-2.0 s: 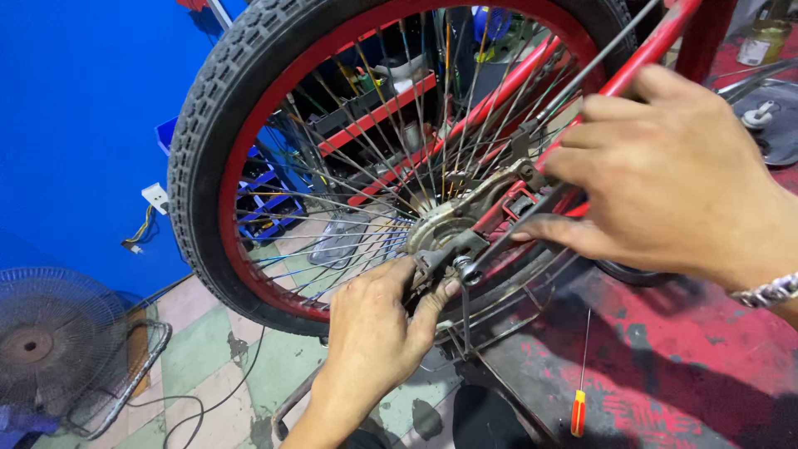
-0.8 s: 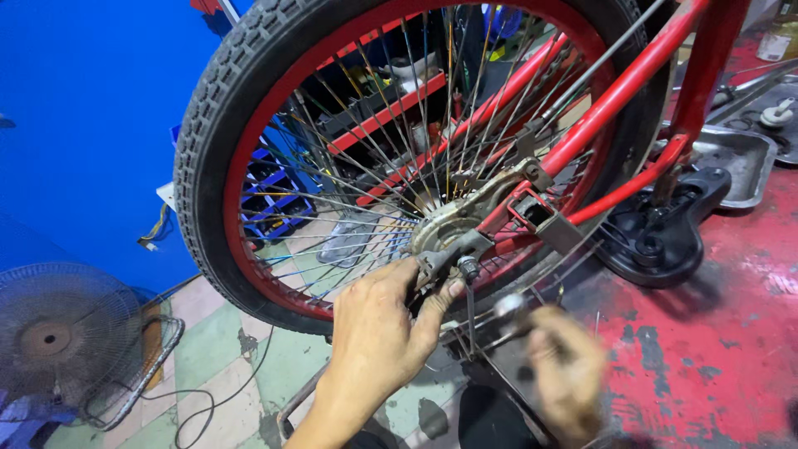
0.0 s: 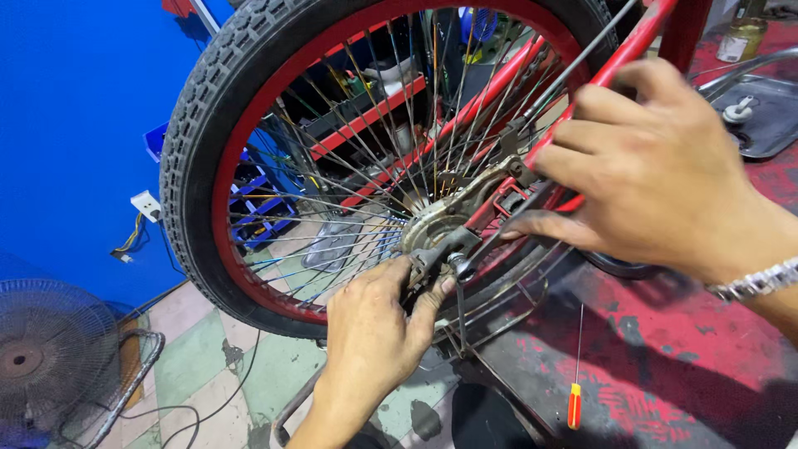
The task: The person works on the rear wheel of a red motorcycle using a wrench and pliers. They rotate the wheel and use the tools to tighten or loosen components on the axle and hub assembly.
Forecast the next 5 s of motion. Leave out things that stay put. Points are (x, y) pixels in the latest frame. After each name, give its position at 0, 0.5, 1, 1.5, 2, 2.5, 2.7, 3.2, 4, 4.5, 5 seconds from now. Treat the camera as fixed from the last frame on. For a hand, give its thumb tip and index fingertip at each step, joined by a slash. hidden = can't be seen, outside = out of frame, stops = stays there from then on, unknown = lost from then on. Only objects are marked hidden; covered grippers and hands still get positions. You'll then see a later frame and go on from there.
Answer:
steel combination wrench: (539, 202) (560, 214) (464, 321) (525, 314) (565, 261) (549, 226) (521, 302) (442, 336) (610, 238) (580, 217) (529, 294)
right hand: (519, 228)/(558, 166) (537, 248)/(584, 189) (458, 308)/(443, 324) (528, 317)/(511, 326) (548, 274)/(579, 246) (546, 250)/(573, 210) (500, 302)/(509, 310) (426, 363)/(418, 334) (586, 227)/(597, 221) (538, 220)/(552, 212) (535, 282)/(524, 282)

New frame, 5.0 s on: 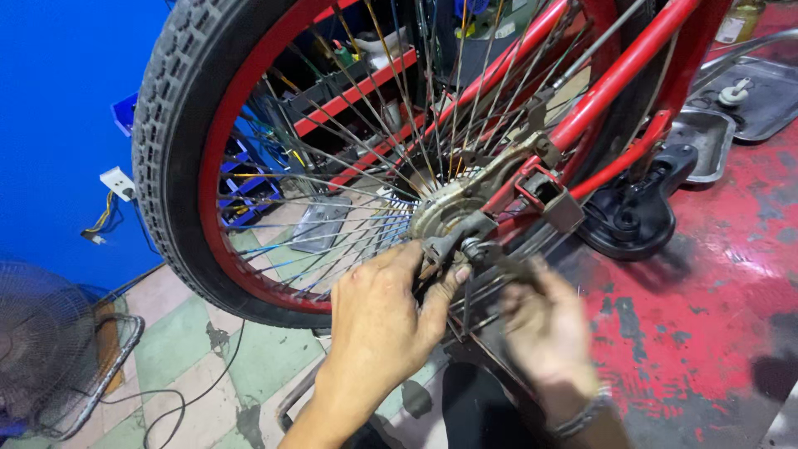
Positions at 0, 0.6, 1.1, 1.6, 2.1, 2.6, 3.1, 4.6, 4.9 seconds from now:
steel combination wrench: (530, 277) (652, 277) (604, 203) (594, 212) (544, 288) (445, 327) (582, 249) (565, 238) (560, 246)
right hand: (537, 264)/(525, 264) (626, 270)/(605, 253) (542, 217)/(578, 189) (582, 215)/(590, 213) (564, 292)/(556, 286) (433, 366)/(434, 325) (573, 261)/(588, 246) (549, 254)/(571, 225) (544, 259)/(566, 243)

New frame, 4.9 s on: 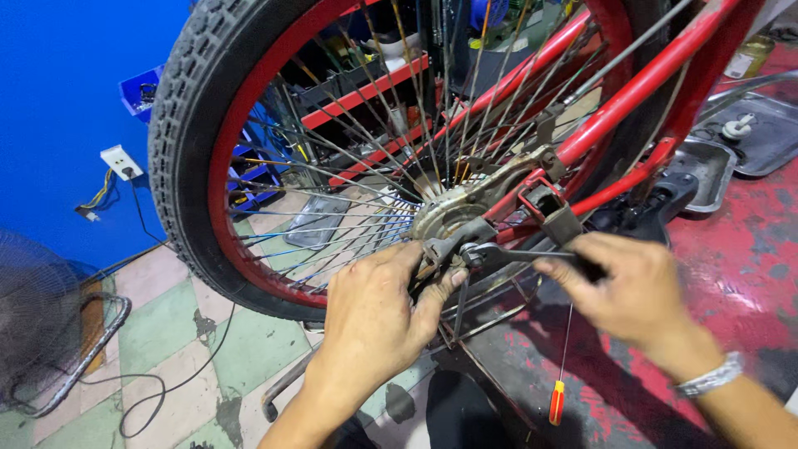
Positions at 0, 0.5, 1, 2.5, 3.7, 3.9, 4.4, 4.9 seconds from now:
steel combination wrench: (561, 258) (438, 332) (573, 261) (550, 278) (538, 280) (436, 341) (561, 286) (496, 317)
right hand: (545, 269)/(567, 256) (442, 343)/(410, 339) (555, 272)/(579, 257) (535, 284)/(546, 277) (520, 284)/(524, 288) (440, 337)/(417, 338) (550, 288)/(557, 283) (495, 292)/(486, 315)

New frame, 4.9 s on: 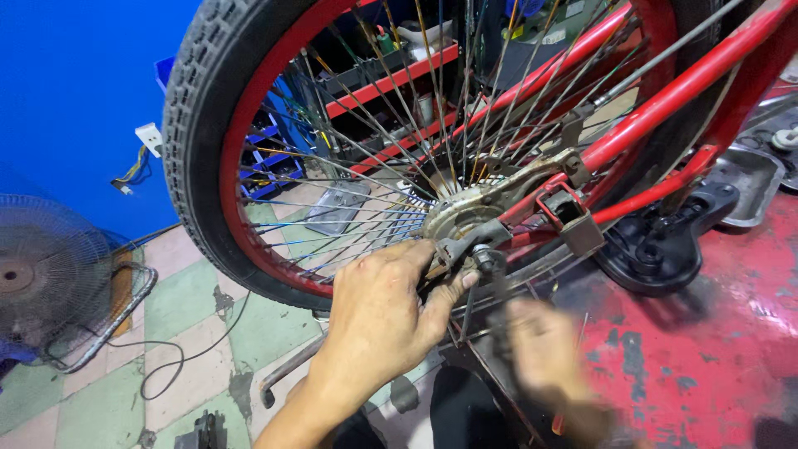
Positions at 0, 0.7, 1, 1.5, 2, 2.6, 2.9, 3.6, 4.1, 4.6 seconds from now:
steel combination wrench: (506, 318) (591, 271) (578, 272) (480, 353) (599, 254) (451, 339) (564, 314) (560, 286) (536, 331) (597, 245)
right hand: (506, 293)/(496, 315) (574, 277)/(596, 268) (565, 277)/(577, 270) (497, 338)/(476, 348) (584, 264)/(616, 245) (465, 346)/(439, 349) (553, 313)/(553, 321) (542, 285)/(551, 290) (528, 328)/(517, 335) (585, 261)/(618, 234)

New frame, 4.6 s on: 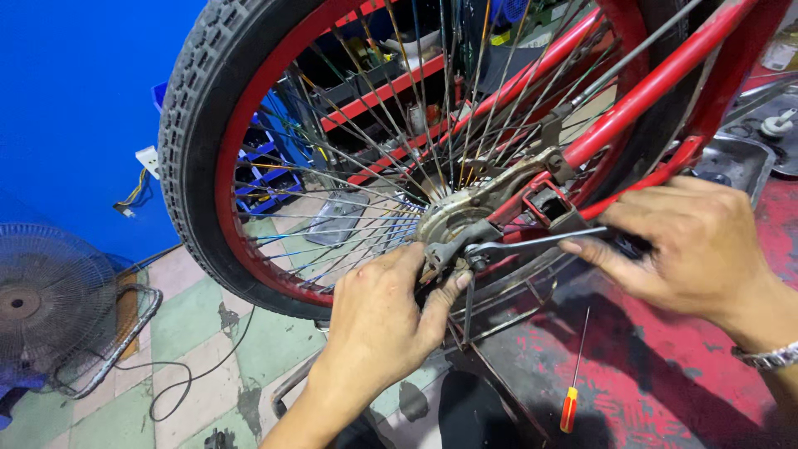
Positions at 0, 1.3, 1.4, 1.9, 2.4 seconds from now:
steel combination wrench: (580, 233) (573, 290) (573, 267) (568, 262) (468, 346)
right hand: (568, 249)/(600, 221) (567, 296)/(579, 289) (567, 273)/(590, 260) (562, 272)/(583, 263) (480, 348)/(457, 347)

